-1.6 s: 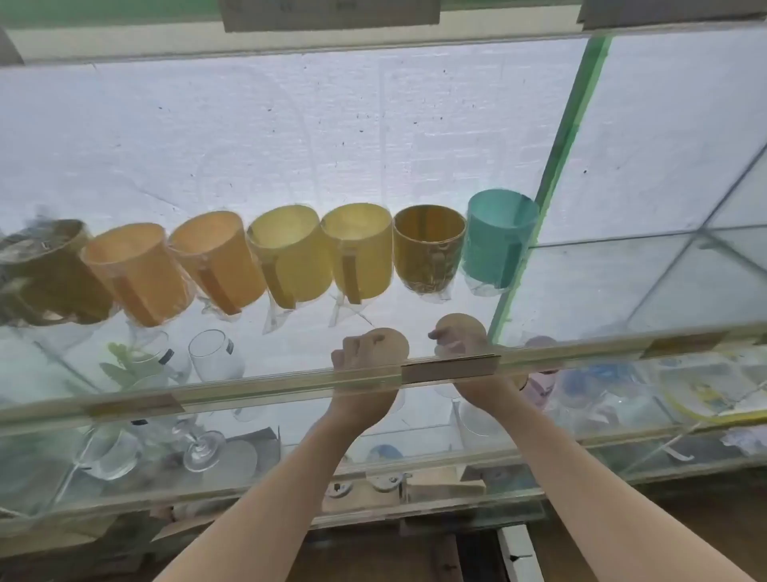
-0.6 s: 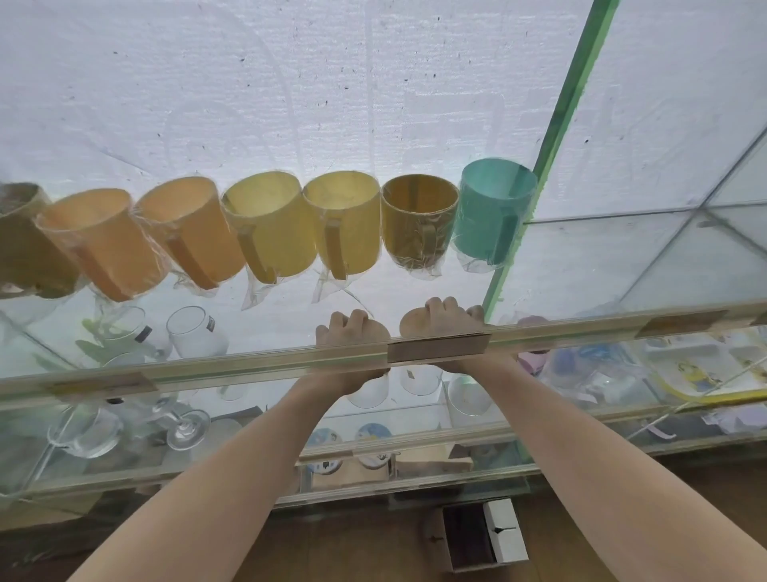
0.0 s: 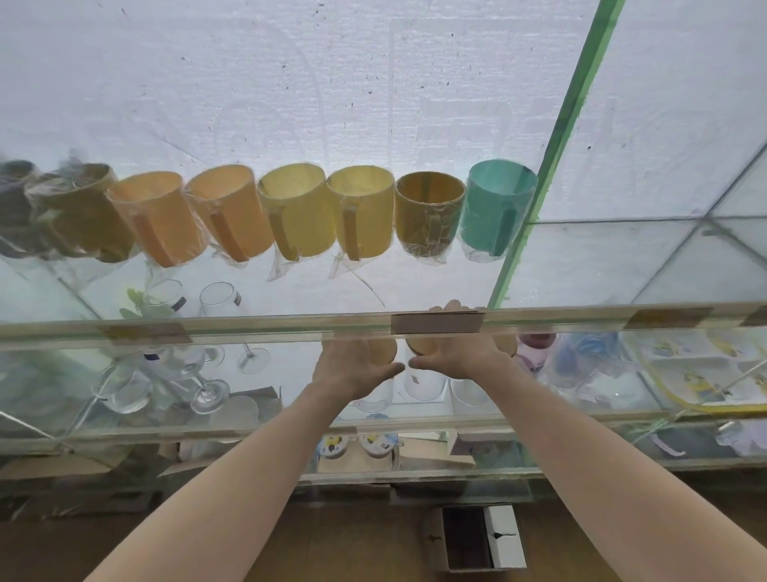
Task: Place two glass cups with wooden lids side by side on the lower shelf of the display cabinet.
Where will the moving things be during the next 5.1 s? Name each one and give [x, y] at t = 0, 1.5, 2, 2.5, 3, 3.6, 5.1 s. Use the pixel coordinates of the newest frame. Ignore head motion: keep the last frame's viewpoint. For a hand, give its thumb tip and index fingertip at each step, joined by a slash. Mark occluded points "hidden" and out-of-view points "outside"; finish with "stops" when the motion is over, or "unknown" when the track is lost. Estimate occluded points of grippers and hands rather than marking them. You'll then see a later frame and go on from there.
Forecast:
left hand: [405, 363]/[371, 360] [374, 372]/[363, 339] [383, 386]/[375, 359] [458, 363]/[436, 334] [423, 404]/[431, 381] [392, 325]/[415, 336] [380, 377]/[373, 350]
right hand: [408, 360]/[432, 326] [418, 366]/[432, 332] [427, 336]/[443, 332] [476, 349]/[485, 337] [476, 360]/[485, 340] [475, 352]/[491, 337] [435, 359]/[432, 333]

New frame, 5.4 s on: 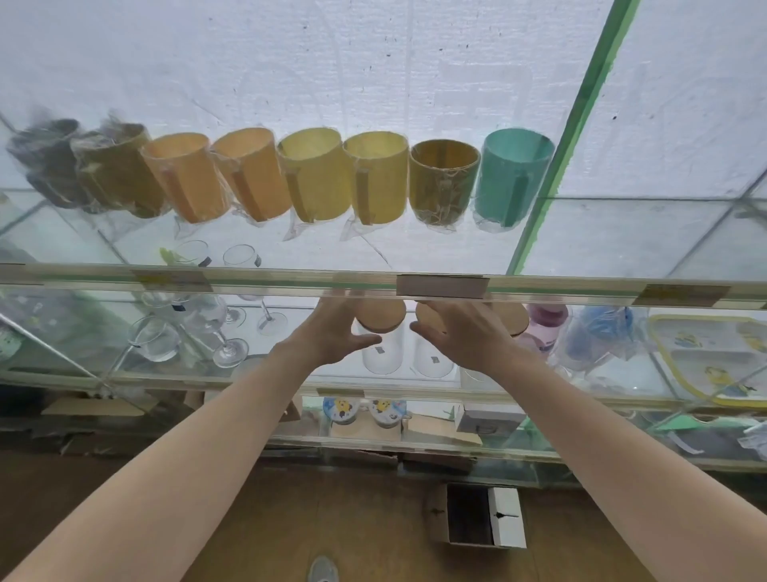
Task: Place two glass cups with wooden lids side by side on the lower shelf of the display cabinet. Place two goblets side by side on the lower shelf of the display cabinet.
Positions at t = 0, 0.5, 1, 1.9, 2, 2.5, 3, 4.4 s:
clear glass goblet: [248, 274] [248, 274] [248, 274] [241, 280] [247, 280] [286, 299] [309, 318] [292, 316]
clear glass goblet: [204, 319] [204, 319] [204, 319] [208, 320] [209, 320] [239, 320] [279, 319] [287, 320]
left hand: [379, 341]/[376, 302] [228, 359]/[220, 316] [176, 318]/[175, 290] [187, 310]/[195, 314] [190, 313]/[194, 314] [225, 315]/[214, 321] [268, 311]/[254, 319] [268, 322]/[254, 298]
right hand: [415, 321]/[421, 308] [273, 342]/[275, 308] [265, 307]/[262, 273] [249, 288]/[245, 285] [253, 296]/[256, 290] [267, 308]/[301, 299] [296, 318]/[331, 323] [284, 327]/[327, 268]

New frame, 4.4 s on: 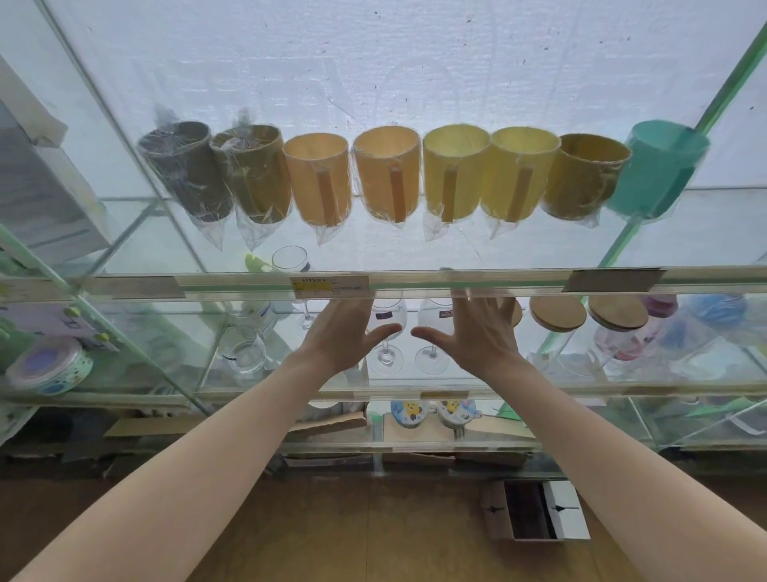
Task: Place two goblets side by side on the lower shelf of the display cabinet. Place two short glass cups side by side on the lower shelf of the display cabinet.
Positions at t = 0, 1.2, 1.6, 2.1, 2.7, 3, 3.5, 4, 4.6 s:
clear glass goblet: [294, 271] [288, 274] [303, 290] [322, 322] [336, 323] [334, 323] [333, 322] stops
left hand: [396, 326]/[369, 302] [307, 267]/[288, 285] [311, 291]/[299, 295] [325, 323]/[327, 275] [333, 326]/[346, 281] [332, 326]/[347, 279] [329, 324]/[344, 279] [333, 324]/[339, 270] [243, 377]/[233, 331]
right hand: [414, 331]/[451, 269] [347, 313]/[370, 273] [362, 327]/[371, 271] [371, 324]/[376, 277] [369, 323]/[378, 276] [368, 324]/[378, 278] [369, 322]/[377, 273] [348, 339]/[358, 276] [262, 399]/[250, 335]

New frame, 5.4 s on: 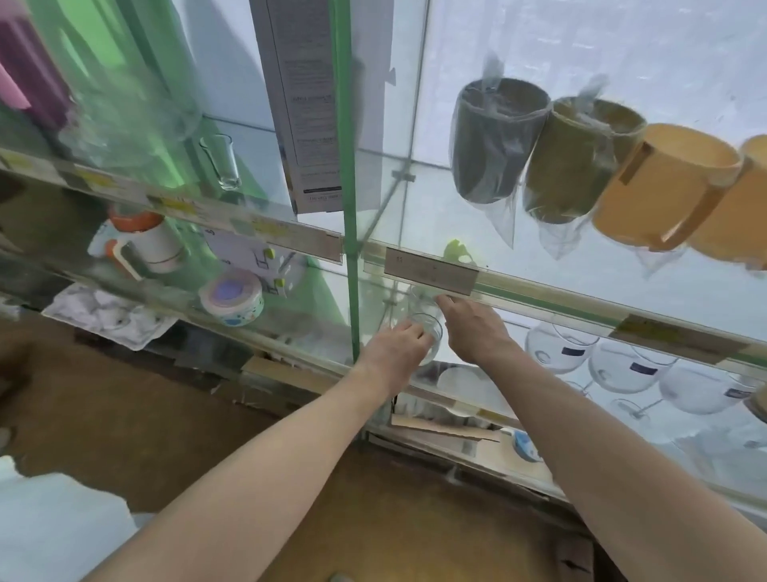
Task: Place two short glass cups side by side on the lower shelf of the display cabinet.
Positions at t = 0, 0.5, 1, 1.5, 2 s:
short clear glass cup: hidden [460, 320] [472, 344] stops
left hand: [402, 356]/[430, 328] [397, 339]/[413, 341] [403, 340]/[408, 348] [404, 342]/[406, 350] [413, 346]/[408, 349]
right hand: [459, 326]/[441, 311] [469, 331]/[453, 326] [472, 364]/[461, 361] [461, 358]/[461, 359] [461, 355]/[463, 359]

